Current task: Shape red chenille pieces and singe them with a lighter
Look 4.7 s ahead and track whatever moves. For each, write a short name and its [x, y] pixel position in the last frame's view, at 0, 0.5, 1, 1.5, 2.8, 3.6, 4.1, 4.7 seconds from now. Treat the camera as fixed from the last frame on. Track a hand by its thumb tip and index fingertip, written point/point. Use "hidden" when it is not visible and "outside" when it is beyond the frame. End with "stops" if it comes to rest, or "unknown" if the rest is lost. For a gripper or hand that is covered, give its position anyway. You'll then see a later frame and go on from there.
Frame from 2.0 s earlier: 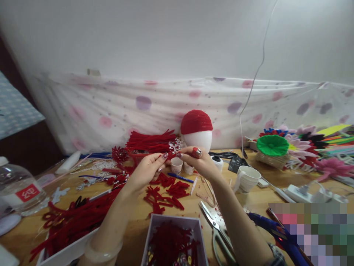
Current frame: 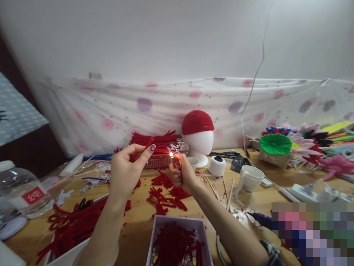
red lighter: [175, 162] [175, 163] [179, 160] [176, 164] [184, 155] [165, 172] [168, 170] [189, 151]
short red chenille piece: hidden [152, 145] [148, 142] [148, 146] [173, 165] [156, 154] [157, 154] hidden
right hand: [173, 154]/[178, 170] [172, 154]/[179, 170] [177, 148]/[182, 167] [173, 154]/[180, 171] [175, 155]/[177, 167] [163, 163]/[170, 179] [164, 159]/[171, 178] [190, 138]/[187, 161]

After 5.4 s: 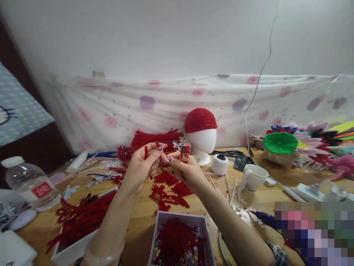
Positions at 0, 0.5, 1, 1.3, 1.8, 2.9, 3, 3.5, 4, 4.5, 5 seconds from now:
red lighter: [185, 153] [176, 162] [167, 171] [169, 170] [176, 160] [185, 155] [185, 155] [187, 156] [175, 166] stops
short red chenille piece: [158, 146] [155, 151] [158, 155] [159, 154] [153, 148] [162, 148] [162, 148] [163, 152] [159, 148] [162, 150] [163, 149]
left hand: [166, 147]/[163, 149] [158, 145]/[149, 150] [159, 145]/[152, 152] [158, 146]/[152, 153] [154, 142]/[151, 144] [156, 158]/[170, 151] [157, 158]/[170, 151] [163, 148]/[158, 148] [157, 144]/[153, 145] [160, 144]/[157, 146] [161, 145]/[157, 146]
right hand: [168, 158]/[167, 161] [173, 150]/[177, 172] [164, 162]/[170, 178] [164, 161]/[172, 176] [174, 146]/[176, 170] [165, 159]/[166, 160] [166, 158]/[167, 160] [165, 160]/[166, 162] [174, 154]/[178, 173] [169, 160]/[173, 175] [170, 159]/[175, 176]

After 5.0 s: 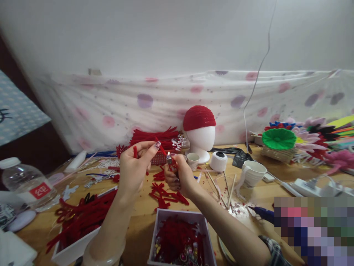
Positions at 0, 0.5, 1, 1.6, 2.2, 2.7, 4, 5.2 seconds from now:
red lighter: [172, 165] [172, 165] [179, 158] [189, 150] [180, 154] [178, 150] [177, 158] [184, 155]
short red chenille piece: [161, 147] [160, 148] [157, 145] [167, 177] hidden hidden hidden hidden
short red chenille piece: hidden hidden hidden hidden [163, 159] [157, 148] [154, 148] [162, 153]
left hand: [159, 143]/[155, 144] [158, 143]/[154, 144] [157, 143]/[152, 144] [172, 186]/[174, 184] [172, 165]/[170, 155] [161, 145]/[157, 147] [155, 142]/[154, 142] [167, 152]/[163, 150]
right hand: [168, 157]/[174, 173] [167, 157]/[173, 172] [177, 145]/[181, 165] [188, 134]/[188, 156] [164, 156]/[170, 166] [173, 145]/[175, 161] [175, 145]/[176, 165] [165, 162]/[168, 166]

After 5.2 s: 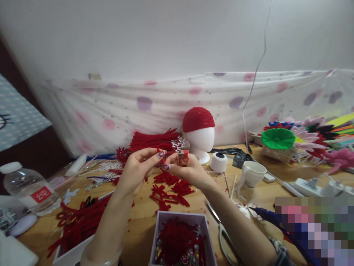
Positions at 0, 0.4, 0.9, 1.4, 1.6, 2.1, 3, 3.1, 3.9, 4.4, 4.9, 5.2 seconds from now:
red lighter: [183, 157] [174, 161] [172, 165] [175, 161] [188, 152] [180, 156] [180, 157] [180, 157] [177, 163] [171, 168] [169, 169] [181, 157]
short red chenille piece: hidden hidden hidden hidden hidden hidden [161, 155] [162, 154] [155, 151] [157, 152] [157, 151] [155, 149]
left hand: [166, 155]/[162, 152] [163, 152]/[156, 154] [159, 147]/[154, 151] [160, 148]/[154, 151] [166, 156]/[158, 159] [154, 145]/[156, 146] [166, 151]/[161, 150] [166, 151]/[160, 150] [155, 146]/[150, 144] stops
right hand: [164, 165]/[167, 168] [172, 151]/[173, 167] [167, 155]/[170, 171] [174, 148]/[174, 167] [189, 137]/[186, 158] [164, 161]/[169, 166] [163, 163]/[167, 167] [164, 164]/[168, 168] [173, 150]/[175, 168] [166, 158]/[170, 174] [165, 157]/[169, 175] [180, 142]/[175, 163]

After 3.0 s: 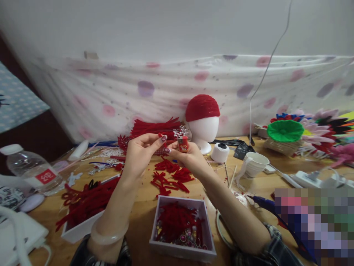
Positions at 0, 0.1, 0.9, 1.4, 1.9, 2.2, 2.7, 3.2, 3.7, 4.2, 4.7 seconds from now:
red lighter: [183, 144] [183, 145] [179, 151] [173, 155] [171, 156] [184, 145] [195, 142] [182, 145] [169, 159] [174, 155] [200, 136]
short red chenille piece: [164, 142] [164, 141] [157, 137] [159, 138] [159, 138] [158, 135] [176, 137] [166, 143] [161, 137] [163, 139] [168, 152]
left hand: [168, 138]/[163, 137] [168, 138]/[163, 137] [157, 132]/[152, 130] [155, 130]/[151, 128] [156, 130]/[151, 128] [155, 131]/[152, 130] [169, 145]/[177, 149] [165, 138]/[162, 138] [159, 132]/[153, 131] [160, 132]/[155, 132] [169, 148]/[166, 148]
right hand: [166, 150]/[169, 154] [166, 151]/[170, 155] [176, 138]/[177, 155] [169, 146]/[171, 161] [167, 145]/[171, 162] [183, 128]/[178, 151] [175, 141]/[177, 147] [177, 137]/[172, 152] [166, 150]/[169, 166] [169, 145]/[172, 164] [202, 119]/[199, 144]

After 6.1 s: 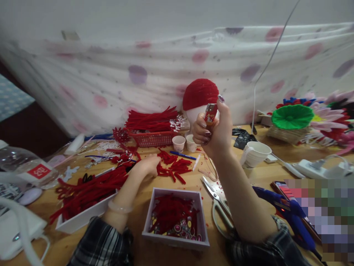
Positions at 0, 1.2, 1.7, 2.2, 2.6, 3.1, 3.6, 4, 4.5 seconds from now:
red lighter: [210, 116] [202, 118] [171, 138] [172, 137] [175, 135] [177, 133] [173, 131] [182, 123] [175, 128]
bunch of short red chenille pieces: [162, 170] hidden [144, 146] [152, 149] [151, 144] [155, 140] [158, 138] [164, 146] [160, 147]
right hand: [221, 91]/[208, 124] [209, 93]/[201, 128] [154, 148]/[157, 145] [161, 142]/[164, 144] [163, 138]/[168, 143] [165, 136]/[170, 141] [159, 135]/[171, 140] [169, 124]/[176, 128] [158, 136]/[166, 142]

